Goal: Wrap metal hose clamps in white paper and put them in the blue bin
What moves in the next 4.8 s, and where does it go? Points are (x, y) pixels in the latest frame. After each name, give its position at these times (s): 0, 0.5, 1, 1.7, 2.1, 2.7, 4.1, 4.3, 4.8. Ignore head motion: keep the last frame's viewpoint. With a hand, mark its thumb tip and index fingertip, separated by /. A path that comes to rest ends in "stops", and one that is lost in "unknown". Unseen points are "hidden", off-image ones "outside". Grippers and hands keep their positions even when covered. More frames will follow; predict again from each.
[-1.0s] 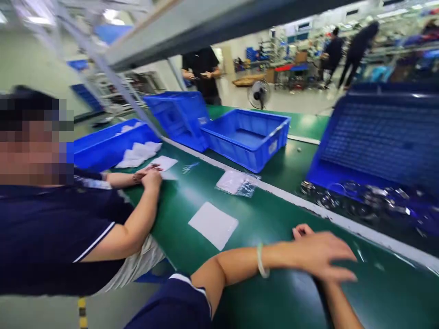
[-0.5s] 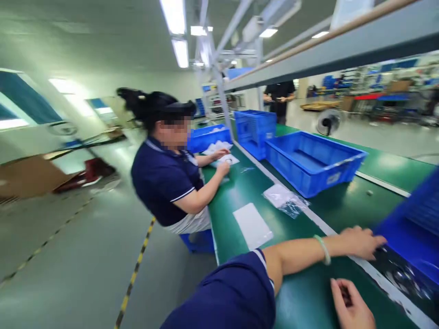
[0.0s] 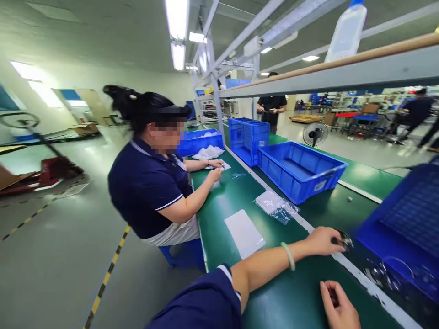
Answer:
metal hose clamps: (342, 241) (308, 261) (317, 291) (309, 280) (303, 282) (306, 288) outside outside outside
white paper pouch: (244, 233) (244, 233) (244, 233) (244, 233) (244, 233) (244, 233) (309, 263) (316, 302) (315, 302)
left hand: (347, 252)/(340, 245) (305, 260)/(302, 269) (312, 283)/(322, 288) (308, 270)/(311, 271) (310, 280)/(315, 278) (314, 289)/(316, 287) (301, 282)/(301, 288) (308, 317)/(308, 325) (303, 319)/(305, 313)
right hand: (319, 286)/(321, 291) (327, 294)/(323, 286) (328, 307)/(327, 295) (310, 304)/(309, 299) (301, 302)/(299, 298) (297, 301)/(295, 306) outside outside outside

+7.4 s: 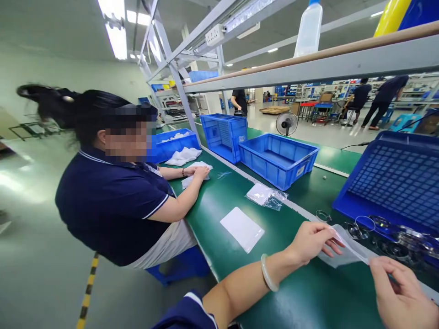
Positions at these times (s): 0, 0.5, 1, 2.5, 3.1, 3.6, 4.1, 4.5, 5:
white paper pouch: (342, 249) (312, 279) (311, 270) (326, 312) (326, 307) (324, 301) (319, 287) (313, 291) (310, 292)
left hand: (337, 233)/(340, 243) (297, 295)/(301, 307) (297, 301)/(304, 311) (300, 296)/(304, 304) (305, 297)/(305, 307) (306, 284)/(305, 291) (301, 286)/(303, 292) (295, 294)/(294, 303) (295, 278)/(290, 290)
right hand: (370, 265)/(370, 270) (333, 321)/(330, 317) (302, 300)/(298, 297) unknown

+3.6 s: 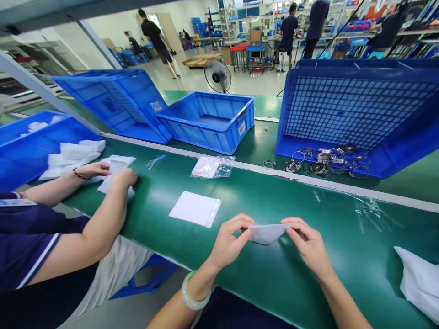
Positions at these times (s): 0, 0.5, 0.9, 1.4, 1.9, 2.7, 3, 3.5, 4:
white paper pouch: (268, 233) (267, 222) (265, 226) (264, 228) (263, 229) (264, 229) (259, 229) (310, 238) outside
left hand: (254, 227)/(256, 232) (254, 229)/(257, 232) (252, 236)/(254, 242) (252, 224)/(251, 234) (250, 221)/(248, 231) (265, 238)/(260, 212) (255, 226)/(252, 207) (253, 225)/(254, 215) (265, 225)/(265, 214)
right hand: (287, 228)/(283, 231) (286, 240)/(283, 241) (282, 245)/(278, 244) (277, 236)/(277, 243) (275, 236)/(276, 245) (263, 245)/(271, 222) (257, 241)/(265, 216) (312, 247)/(311, 230) (319, 240)/(318, 228)

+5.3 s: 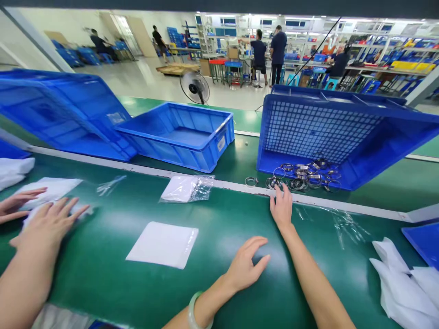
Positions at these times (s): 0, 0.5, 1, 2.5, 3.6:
metal hose clamps: (275, 184) (272, 186) (249, 227) (245, 227) (247, 236)
left hand: (267, 259)/(269, 245) (263, 247)/(265, 240) (247, 228)/(248, 219) (241, 224)/(245, 220) (248, 230)/(250, 230)
right hand: (273, 197)/(274, 189) (271, 194)/(270, 194) (257, 231)/(256, 222) (258, 233)/(257, 229) (248, 250)/(245, 250)

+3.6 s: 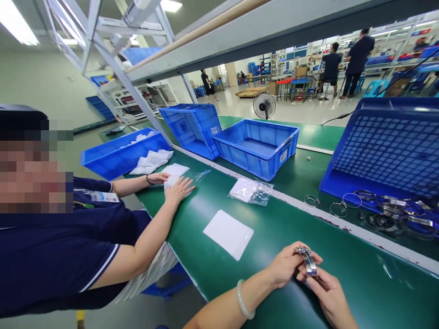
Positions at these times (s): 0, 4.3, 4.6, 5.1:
metal hose clamps: (307, 261) hidden (317, 290) (307, 268)
white paper pouch: (228, 234) (296, 234) (298, 249) (291, 238)
left hand: (310, 256)/(310, 256) (298, 255)/(300, 257) (300, 270)/(304, 274) (294, 254)/(298, 256)

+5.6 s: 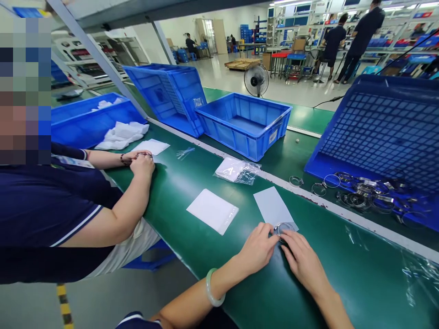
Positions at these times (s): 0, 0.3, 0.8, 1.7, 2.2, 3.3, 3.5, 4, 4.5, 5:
white paper pouch: (275, 211) (275, 211) (282, 218) (277, 248) (279, 241) stops
left hand: (270, 244)/(278, 242) (272, 238)/(276, 240) (271, 235)/(276, 237) (251, 267)/(249, 265) (264, 267)/(264, 271) (260, 273)/(266, 278) (261, 273)/(266, 280) stops
right hand: (287, 247)/(282, 237) (300, 230)/(300, 225) (301, 232)/(302, 241) (297, 293)/(296, 293) (273, 272)/(269, 269) (267, 270)/(264, 271) (267, 271)/(265, 269) (266, 271)/(265, 273) (267, 272)/(265, 276) (267, 274)/(266, 277)

